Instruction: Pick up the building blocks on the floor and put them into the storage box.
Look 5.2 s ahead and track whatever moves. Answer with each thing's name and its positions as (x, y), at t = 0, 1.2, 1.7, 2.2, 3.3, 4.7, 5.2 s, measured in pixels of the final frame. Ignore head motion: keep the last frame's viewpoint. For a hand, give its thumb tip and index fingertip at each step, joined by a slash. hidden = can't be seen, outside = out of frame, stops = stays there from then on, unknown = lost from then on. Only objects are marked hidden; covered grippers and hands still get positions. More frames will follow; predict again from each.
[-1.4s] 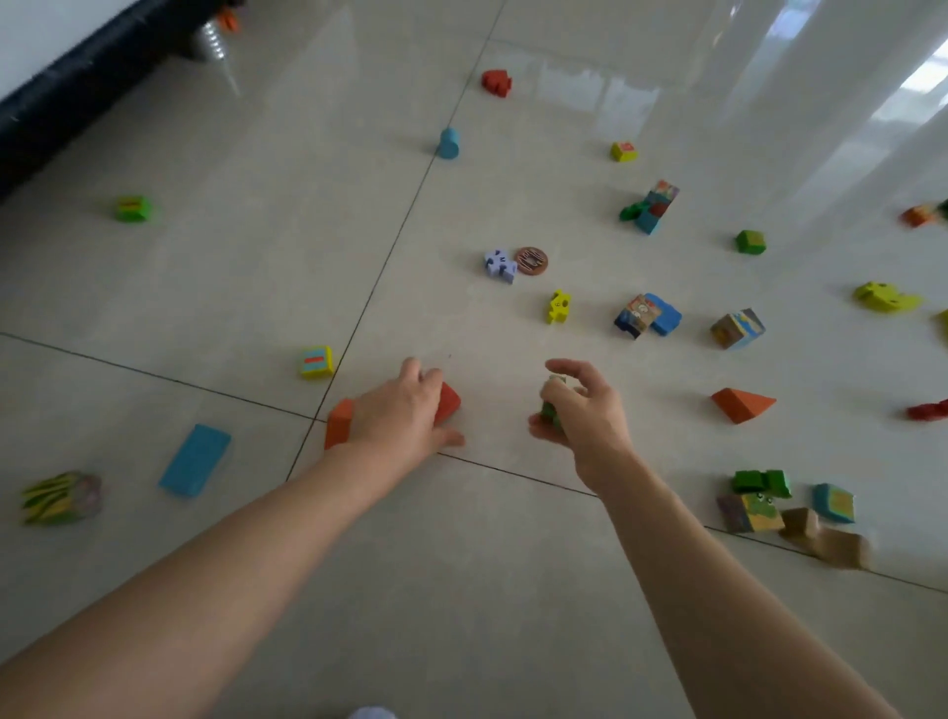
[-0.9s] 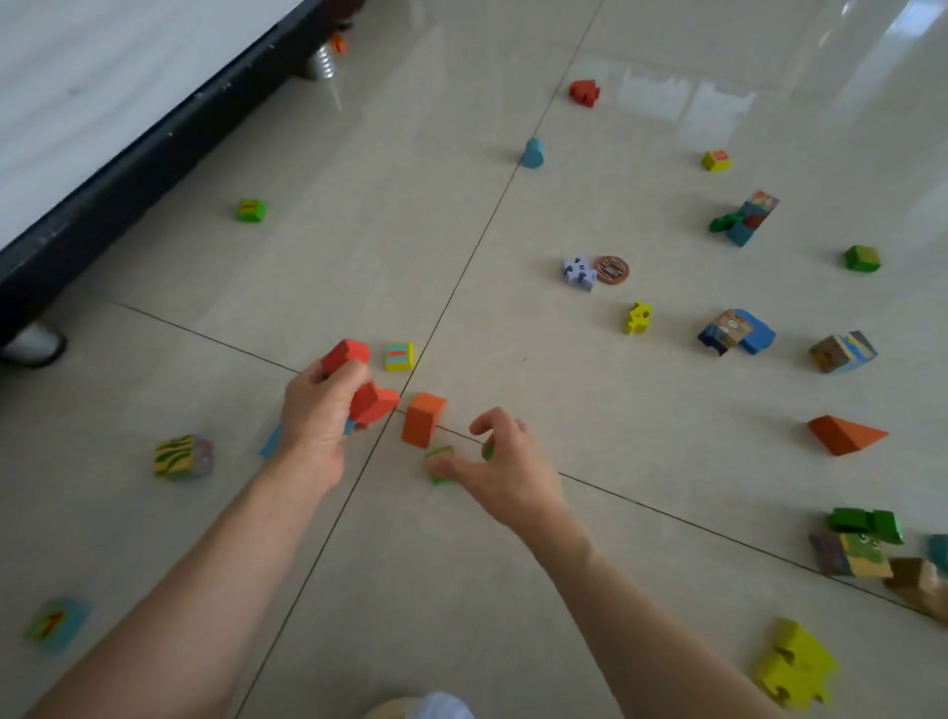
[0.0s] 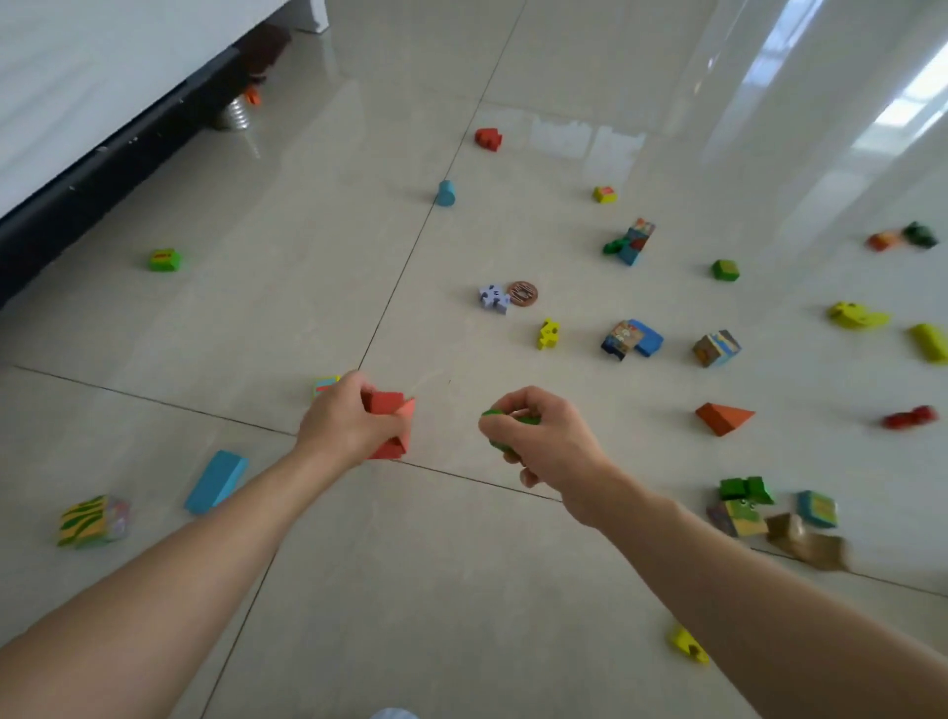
red block: (385, 420) outside stops
orange rectangular block: (406, 417) outside stops
small green block: (524, 421) outside hidden hidden hidden hidden hidden
small lime green cube: (496, 427) outside hidden hidden hidden hidden hidden
large yellow puzzle block: (689, 643) (689, 643) (689, 643) (719, 624) (737, 500) outside outside
picture cube with green animal face: (738, 517) (738, 517) (738, 517) (738, 517) (773, 513) outside hidden
bright green puzzle block: (745, 489) (745, 489) (745, 489) (745, 489) (745, 489) outside outside
plain wooden arch block: (807, 541) (807, 541) (807, 541) (801, 541) (864, 549) outside outside
left hand: (413, 415)/(384, 403) outside (834, 452)/(831, 440) (751, 650)/(727, 570) (799, 500)/(768, 494) outside outside
right hand: (479, 424)/(488, 420) outside outside (844, 587)/(835, 547) (829, 534)/(856, 529) outside outside

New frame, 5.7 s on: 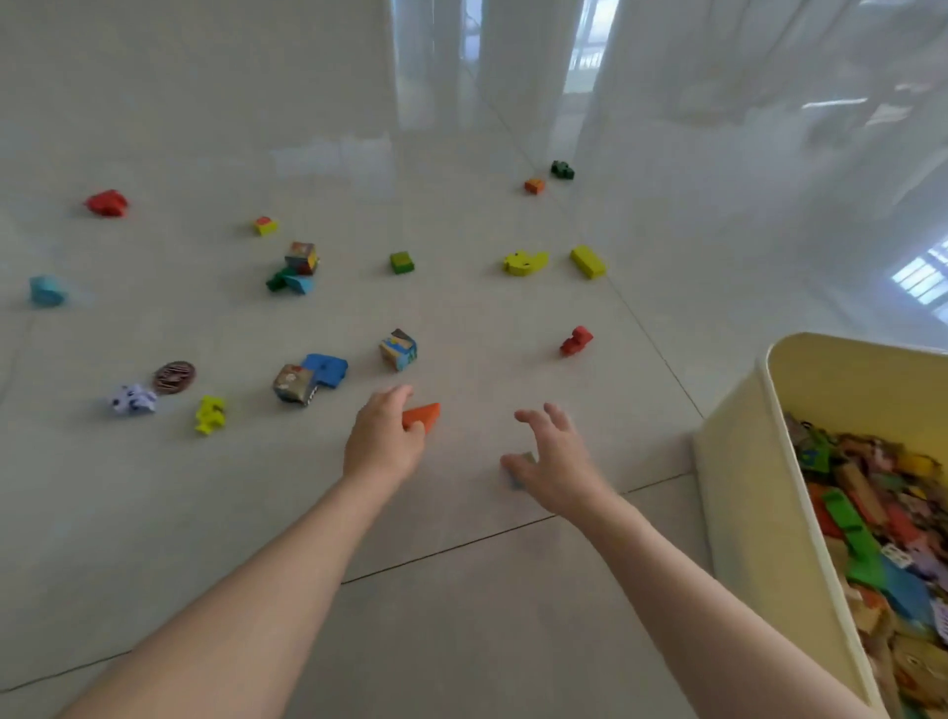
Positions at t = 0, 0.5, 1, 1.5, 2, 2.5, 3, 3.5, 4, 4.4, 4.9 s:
teal block with yellow-green face: (520, 471) (515, 459) (484, 442) (451, 424) (748, 440) outside stops
orange triangular block: (422, 417) (399, 421) (258, 430) (296, 392) (568, 344) (905, 596) stops
blue striped picture cube: (398, 350) (398, 350) (387, 353) (428, 385) (769, 372) hidden hidden hidden hidden hidden hidden
brown picture cube: (295, 384) (295, 384) (295, 384) (300, 383) (613, 338) (903, 553) stops
left hand: (410, 415)/(404, 382) (399, 401)/(391, 382) (235, 366)/(255, 388) (311, 388)/(281, 373) (612, 320)/(622, 319) outside/(848, 347) (162, 311)/(178, 310) outside unknown
right hand: (502, 449)/(514, 406) (492, 458)/(493, 425) (366, 371)/(377, 328) (416, 377)/(419, 384) (761, 355)/(749, 364) outside (324, 375)/(313, 320) outside outside outside outside

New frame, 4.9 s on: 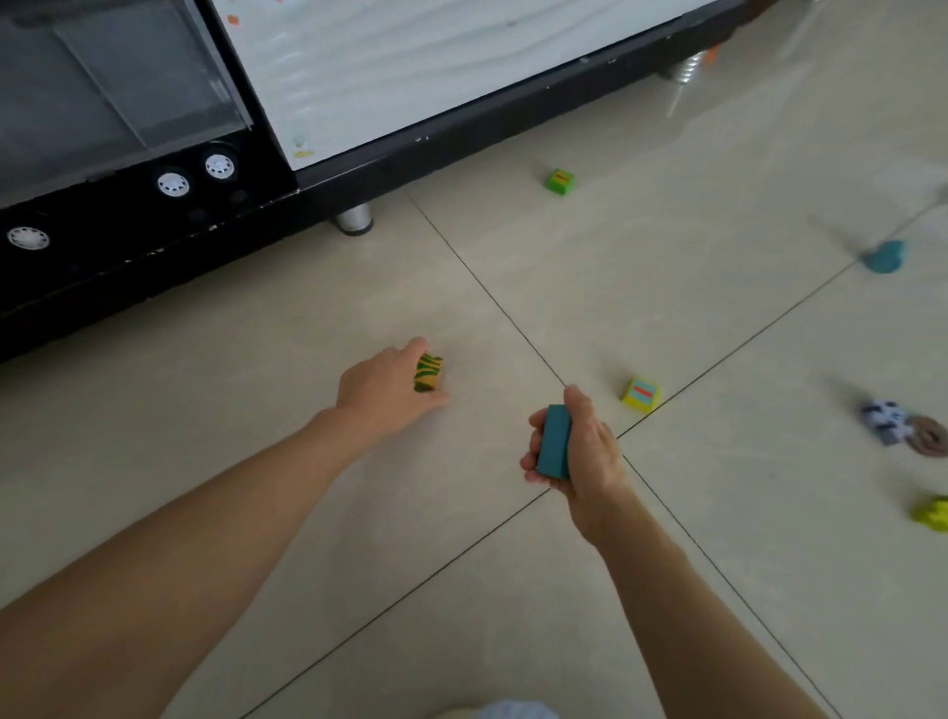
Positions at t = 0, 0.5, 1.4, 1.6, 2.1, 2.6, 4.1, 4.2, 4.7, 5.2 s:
light blue rectangular block: (555, 440) (721, 476) (887, 516) (935, 554) hidden hidden hidden hidden hidden hidden
yellow and green striped cube: (428, 372) (507, 380) (712, 400) (789, 431) outside hidden hidden hidden hidden hidden
yellow cube with red bar on blue: (641, 394) (642, 395) (806, 422) (907, 463) hidden hidden hidden hidden hidden hidden
small yellow spotted puzzle block: (932, 513) (932, 513) outside outside hidden hidden hidden hidden hidden hidden
green cube with red and yellow face: (560, 181) (560, 181) (560, 181) (560, 181) hidden hidden hidden (573, 185) (731, 222) (945, 272)
light blue cylinder: (884, 256) (884, 256) (884, 256) (884, 256) (884, 256) (884, 256) (884, 256) (884, 256) (884, 256) outside
left hand: (458, 389)/(424, 361) (658, 408)/(659, 359) (839, 449)/(832, 439) outside/(944, 484) unknown
right hand: (562, 387)/(530, 422) (769, 429)/(713, 441) (877, 514)/(923, 510) outside unknown

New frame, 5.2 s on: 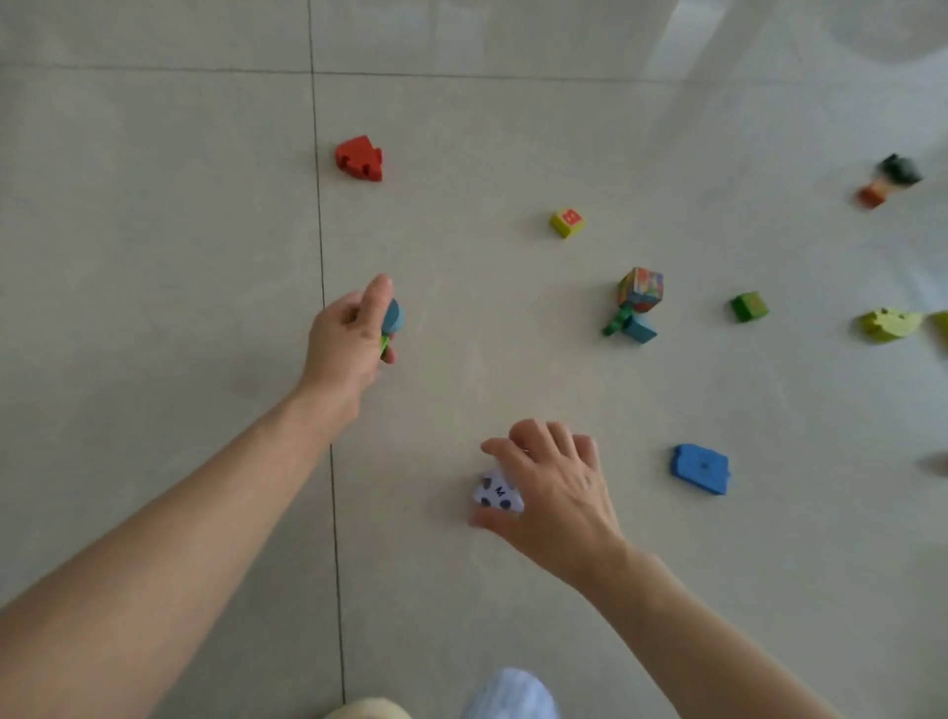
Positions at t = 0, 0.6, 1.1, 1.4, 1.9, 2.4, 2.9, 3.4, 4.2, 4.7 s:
flat blue block: (701, 467) (701, 467) (701, 467) (701, 467) (701, 467) (701, 467) (701, 467) (701, 467) (710, 476) (695, 493)
green cube with red and yellow face: (384, 345) (422, 496) (622, 512) outside outside hidden hidden hidden hidden hidden
light blue cylinder: (390, 317) (391, 415) (464, 395) (649, 326) outside outside outside stops
white spotted puzzle block: (499, 492) (660, 480) (808, 468) (904, 461) outside outside stops
brown striped disc: hidden (528, 466) (616, 494) (905, 463) hidden hidden hidden hidden hidden hidden
small red animal block: outside outside outside outside outside outside outside hidden hidden (824, 408)
green cube with olive top: (749, 307) (749, 307) (749, 307) (749, 307) (749, 307) (749, 307) (749, 307) (749, 307) (724, 337) (804, 371)
left hand: (383, 274)/(385, 319) (368, 378)/(404, 421) (470, 358)/(502, 403) (767, 277)/(758, 351) outside outside (856, 423)/(874, 415) (764, 427)/(785, 418) (744, 532)/(726, 455) (721, 542)/(706, 464)
right hand: (468, 535)/(488, 465) (493, 487)/(523, 444) (611, 466)/(597, 455) (924, 428)/(917, 432) outside outside outside outside/(938, 437) (728, 347)/(725, 327) (804, 368)/(817, 362)

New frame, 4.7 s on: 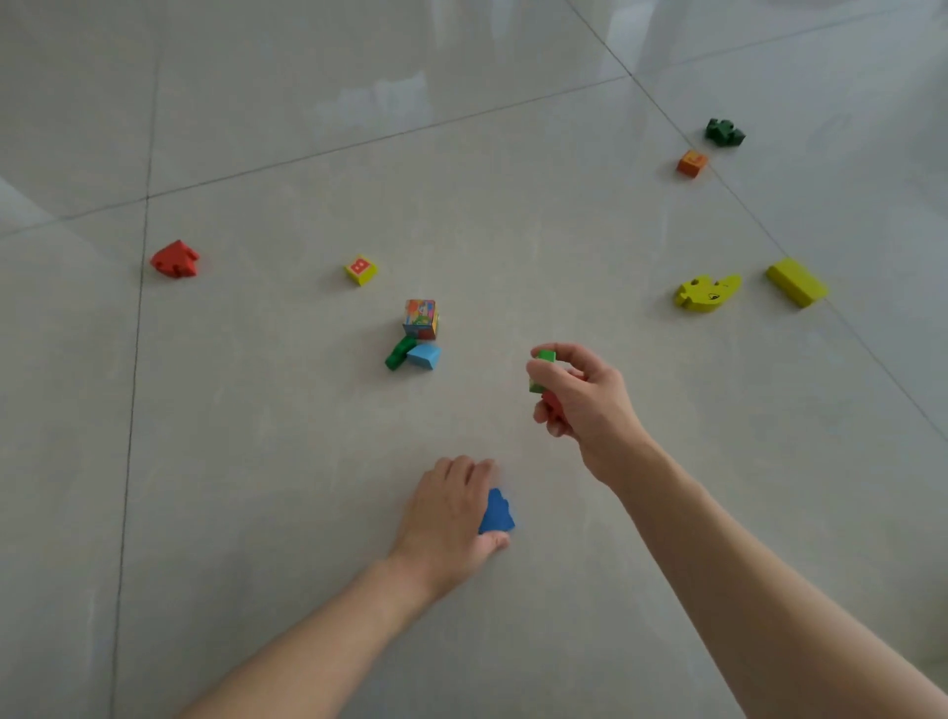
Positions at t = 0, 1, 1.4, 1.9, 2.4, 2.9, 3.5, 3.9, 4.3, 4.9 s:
flat blue block: (495, 511) (425, 362) (725, 346) outside hidden hidden hidden hidden hidden hidden
small red animal block: (552, 405) (595, 424) outside outside hidden hidden hidden hidden hidden hidden
green cube with olive top: (542, 369) (582, 382) outside hidden hidden hidden hidden hidden hidden hidden
narrow green puzzle block: (400, 353) (436, 355) (854, 406) hidden hidden hidden hidden hidden hidden hidden
light blue triangular block: (425, 356) (450, 363) hidden hidden hidden hidden hidden hidden hidden hidden
multicolored picture cube: (421, 319) (421, 319) (421, 319) (421, 319) (421, 319) (421, 319) (400, 284) (338, 225) (413, 192) (710, 224)
red fish-shaped puzzle block: (175, 259) (175, 259) (175, 259) (175, 259) (175, 259) (175, 259) (175, 259) (190, 251) (264, 241) (432, 217)
yellow letter B cube: (361, 270) (361, 270) (361, 270) (361, 270) (361, 270) (361, 270) (361, 270) (361, 270) (365, 270) (458, 217)
left hand: (513, 560)/(493, 480) (473, 358)/(437, 357) (886, 337)/(851, 371) outside (835, 343)/(806, 359) (301, 208)/(308, 210) (191, 284)/(182, 267) (200, 275)/(194, 254) (361, 260)/(358, 229) (473, 196)/(473, 203)
right hand: (527, 368)/(531, 360) (565, 376)/(566, 368) outside outside outside (455, 328)/(443, 312) (387, 292)/(377, 286) (320, 242)/(309, 233) (395, 205)/(384, 198) (672, 243)/(659, 233)

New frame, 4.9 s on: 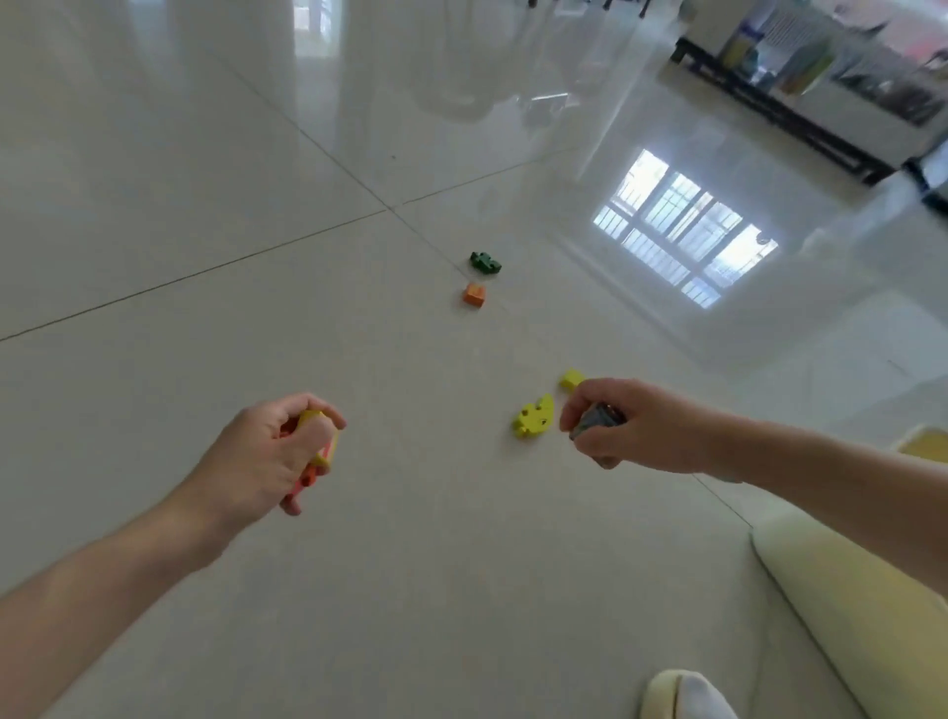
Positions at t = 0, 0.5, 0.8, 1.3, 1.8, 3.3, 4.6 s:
multicolored picture cube: (597, 421) (564, 409) (708, 427) outside outside hidden hidden
red fish-shaped puzzle block: (307, 476) (509, 396) (552, 398) (923, 404) outside hidden hidden
yellow letter B cube: (318, 440) (496, 378) (529, 378) (887, 391) outside hidden hidden
curved yellow spotted block: (533, 418) (533, 418) (541, 419) outside outside hidden hidden
dark green puzzle block: (484, 262) (484, 262) (484, 262) (484, 262) (484, 262) (484, 262) (702, 386)
left hand: (347, 426)/(349, 433) (535, 345)/(544, 364) (565, 345)/(576, 363) (935, 370)/(946, 382) outside (496, 304)/(501, 292) (621, 363)/(599, 355)
right hand: (575, 444)/(562, 437) (542, 417)/(552, 370) (543, 427)/(547, 403) outside outside (553, 301)/(544, 295) (705, 369)/(701, 356)

